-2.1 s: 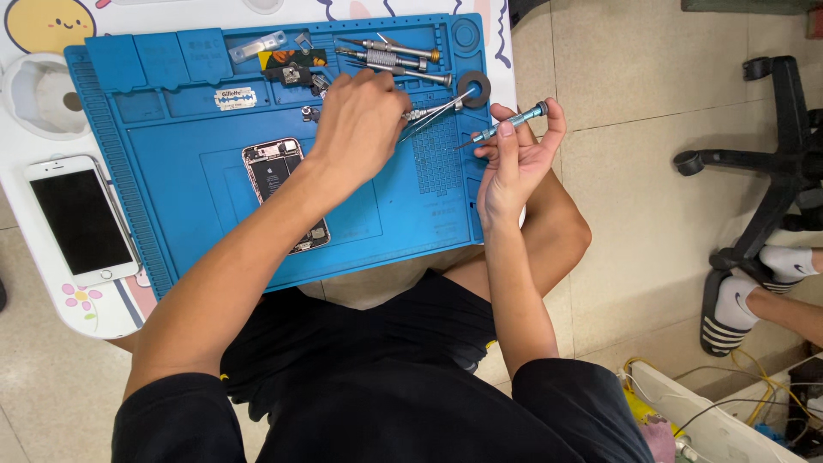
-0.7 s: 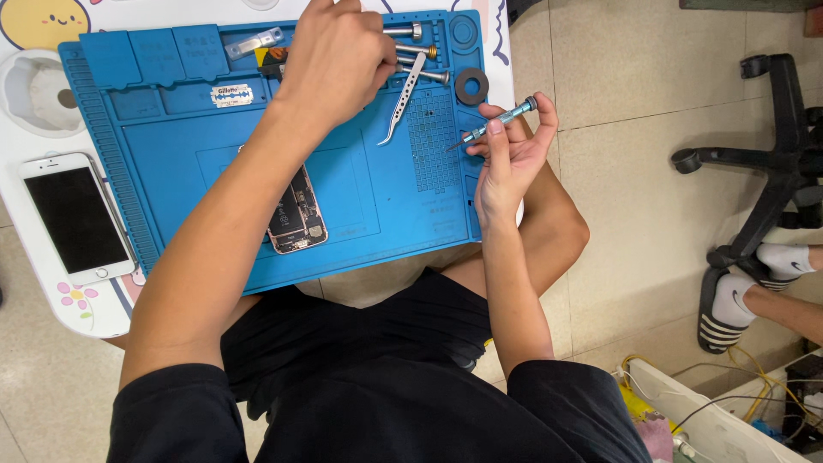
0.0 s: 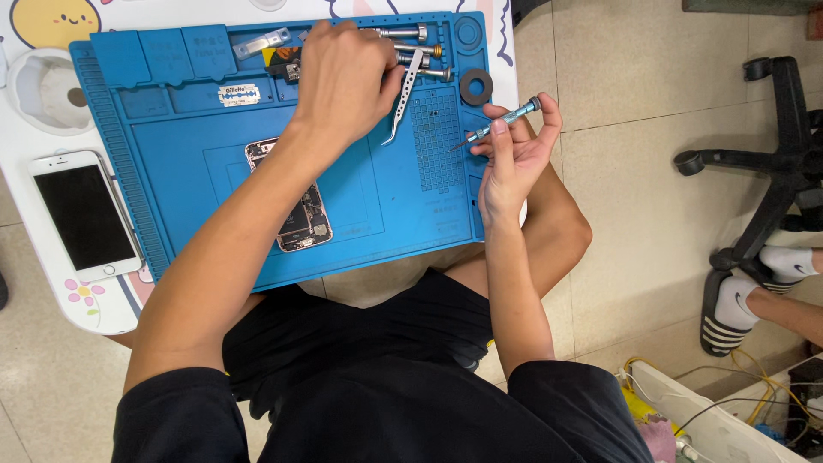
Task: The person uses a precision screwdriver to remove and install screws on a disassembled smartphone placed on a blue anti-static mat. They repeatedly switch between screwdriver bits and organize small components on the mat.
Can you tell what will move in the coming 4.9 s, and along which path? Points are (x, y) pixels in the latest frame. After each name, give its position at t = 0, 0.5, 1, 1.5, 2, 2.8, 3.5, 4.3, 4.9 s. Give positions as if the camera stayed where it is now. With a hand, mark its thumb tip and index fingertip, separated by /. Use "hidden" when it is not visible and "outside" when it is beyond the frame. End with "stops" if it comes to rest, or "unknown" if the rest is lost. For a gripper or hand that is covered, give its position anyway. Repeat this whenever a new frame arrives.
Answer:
blue precision screwdriver: (503, 120) (504, 119) (520, 116) (483, 74) (470, 78) (468, 80) (463, 83) (463, 85) (479, 82)
curved metal tweezers: (405, 95) (428, 89) (430, 189) (411, 194) stops
left hand: (392, 61)/(377, 80) (416, 100)/(398, 110) (414, 186)/(411, 187) (402, 166)/(397, 155) (385, 143)/(382, 130) (391, 143)/(385, 125) (391, 142)/(385, 126) (403, 128)/(406, 104) (404, 133)/(401, 104)
right hand: (500, 119)/(539, 97) (502, 120)/(541, 97) (521, 117)/(558, 98) (477, 71)/(519, 51) (459, 78)/(500, 62) (458, 80)/(495, 64) (452, 84)/(491, 66) (452, 86)/(487, 66) (469, 80)/(507, 64)

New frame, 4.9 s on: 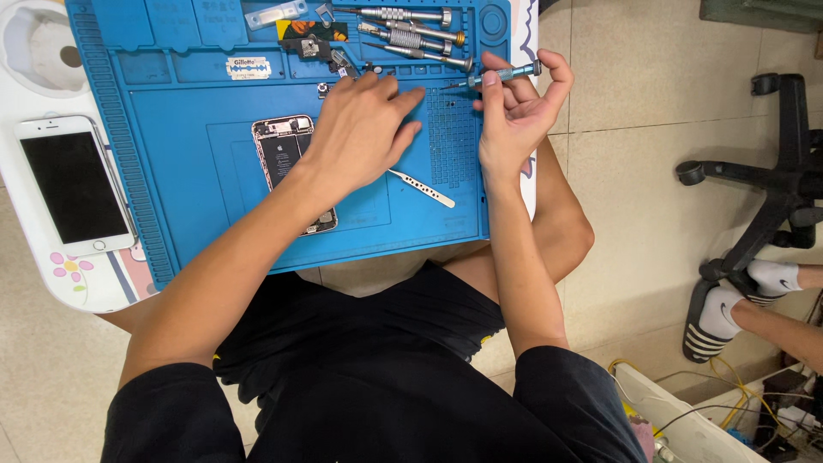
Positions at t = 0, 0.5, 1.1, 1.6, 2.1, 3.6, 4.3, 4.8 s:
blue precision screwdriver: (503, 76) (512, 76) (424, 184) (450, 170) (325, 121) (330, 72) stops
curved metal tweezers: (420, 188) (420, 188) (407, 182) (445, 175) (385, 179) stops
opened smartphone body: (292, 174) (292, 174) (291, 176) (297, 182) (300, 182) (292, 178) (299, 178) (315, 176)
left hand: (418, 123)/(417, 92) (306, 126)/(291, 143) (279, 175)/(244, 129) (289, 181)/(253, 130) (297, 180)/(254, 130) (295, 183)/(251, 117) (291, 247)/(266, 139) (306, 245)/(281, 133)
right hand: (493, 72)/(535, 59) (505, 74)/(546, 56) (402, 184)/(410, 178) (434, 170)/(442, 159) (327, 132)/(315, 107) (345, 63)/(359, 29) (344, 58)/(356, 28) (348, 63)/(363, 23)

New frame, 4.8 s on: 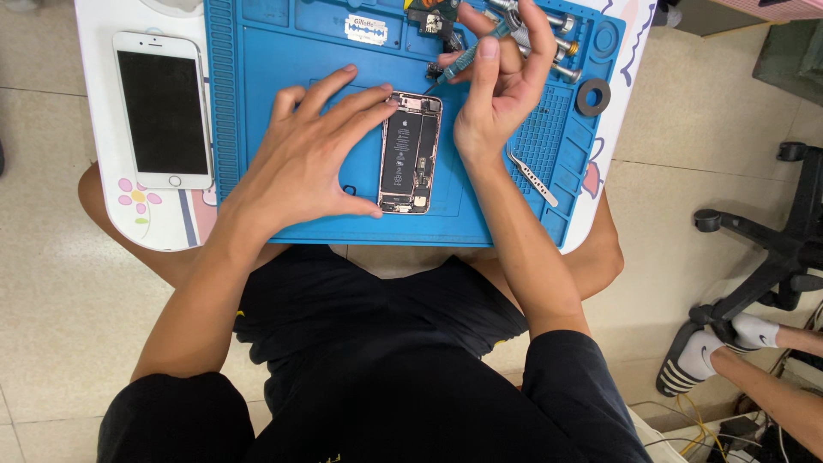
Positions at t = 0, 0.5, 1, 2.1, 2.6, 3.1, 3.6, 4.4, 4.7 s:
blue precision screwdriver: (472, 54) (453, 69) (443, 73) (441, 73) (445, 72) (439, 73) (430, 77) (427, 88) (422, 87)
left hand: (381, 220)/(392, 102) (392, 216)/(398, 120) (395, 216)/(399, 116) (396, 216)/(399, 107) stops
right hand: (492, 46)/(523, 9) (458, 74)/(480, 48) (444, 79)/(462, 56) (442, 78)/(461, 58) (442, 79)/(463, 56) (436, 81)/(455, 56) (418, 76)/(441, 60) (408, 95)/(444, 74) (415, 86)/(427, 78)

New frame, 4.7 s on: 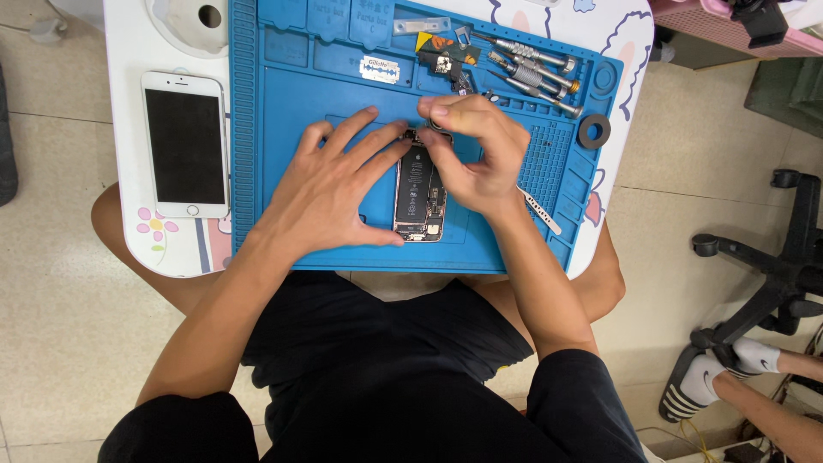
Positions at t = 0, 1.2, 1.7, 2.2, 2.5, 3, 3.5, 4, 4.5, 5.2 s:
blue precision screwdriver: (433, 126) (443, 121) (444, 114) (439, 107) (445, 98) (446, 93) (456, 96) (606, 112) (616, 127) (601, 121)
right hand: (426, 125)/(438, 119) (431, 124)/(456, 110) (430, 118)/(454, 103) (426, 119)/(450, 87) (432, 119)/(461, 75) (428, 115)/(467, 67) (434, 115)/(482, 68) (580, 115)/(670, 95) (591, 125)/(658, 117) (575, 120)/(636, 110)

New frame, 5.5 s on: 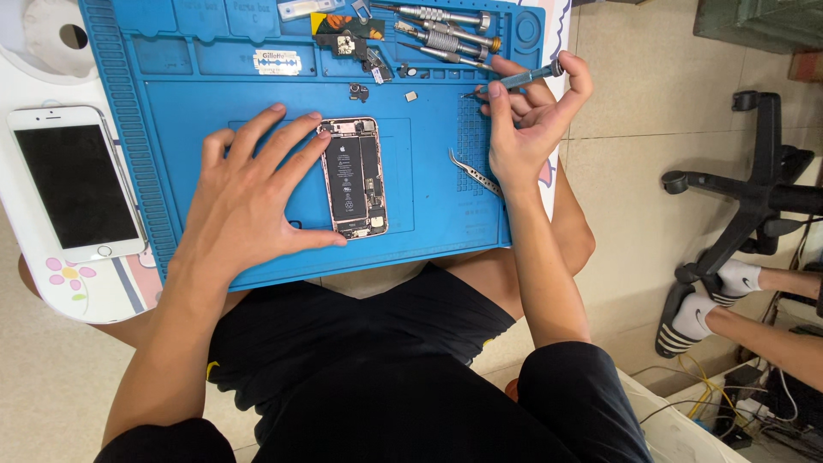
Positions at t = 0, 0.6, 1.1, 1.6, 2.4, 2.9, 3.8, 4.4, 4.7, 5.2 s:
blue precision screwdriver: (521, 78) (519, 78) (525, 78) (526, 77) (540, 84) (429, 110) (444, 52) outside outside outside
razor blade: (278, 62) (278, 62) (278, 62) (278, 62) (278, 62) (278, 62) (278, 62) (278, 62) (267, 66) (248, 63)
left hand: (347, 242)/(324, 135) (347, 242)/(324, 136) (344, 243)/(323, 135) (344, 243)/(323, 136) (344, 238)/(322, 134) (333, 216)/(320, 145) (269, 157)/(251, 134) (228, 77)/(207, 53) (267, 101)/(253, 65) (262, 65)/(214, 67)
right hand: (497, 84)/(553, 62) (496, 82)/(554, 61) (503, 79)/(561, 58) (505, 79)/(561, 58) (521, 84)/(587, 63) (410, 116)/(460, 80) (421, 55)/(483, 17) (295, 6)/outside outside outside

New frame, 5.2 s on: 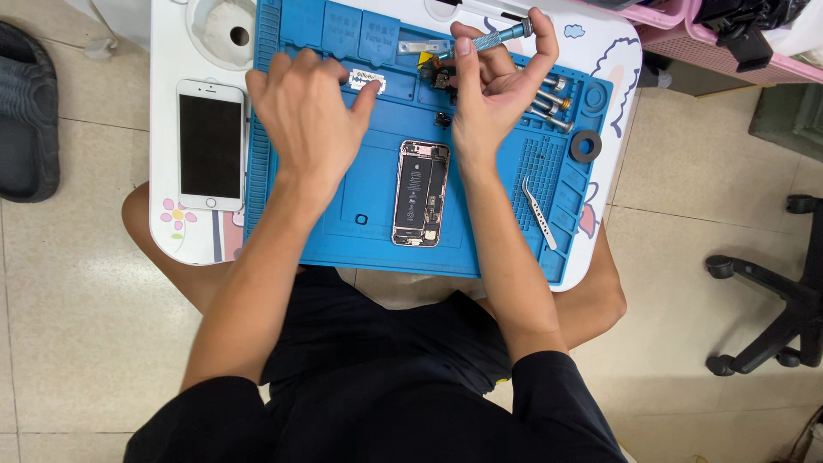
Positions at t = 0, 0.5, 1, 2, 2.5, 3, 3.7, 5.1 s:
blue precision screwdriver: (489, 41) (500, 41) (499, 43) (501, 44) (496, 45) (493, 41) (433, 14) (460, 22)
blue compartment lid: (378, 39) (378, 39) (378, 39) (384, 38) (382, 19) outside stops
left hand: (380, 84)/(345, 79) (387, 78)/(347, 69) (381, 75)/(341, 70) (386, 68)/(376, 34) unknown
right hand: (465, 46)/(529, 19) (473, 48)/(539, 19) (476, 48)/(540, 18) (478, 48)/(540, 21) (473, 48)/(535, 22) (469, 42)/(531, 17) (414, 21)/outside (440, 28)/outside

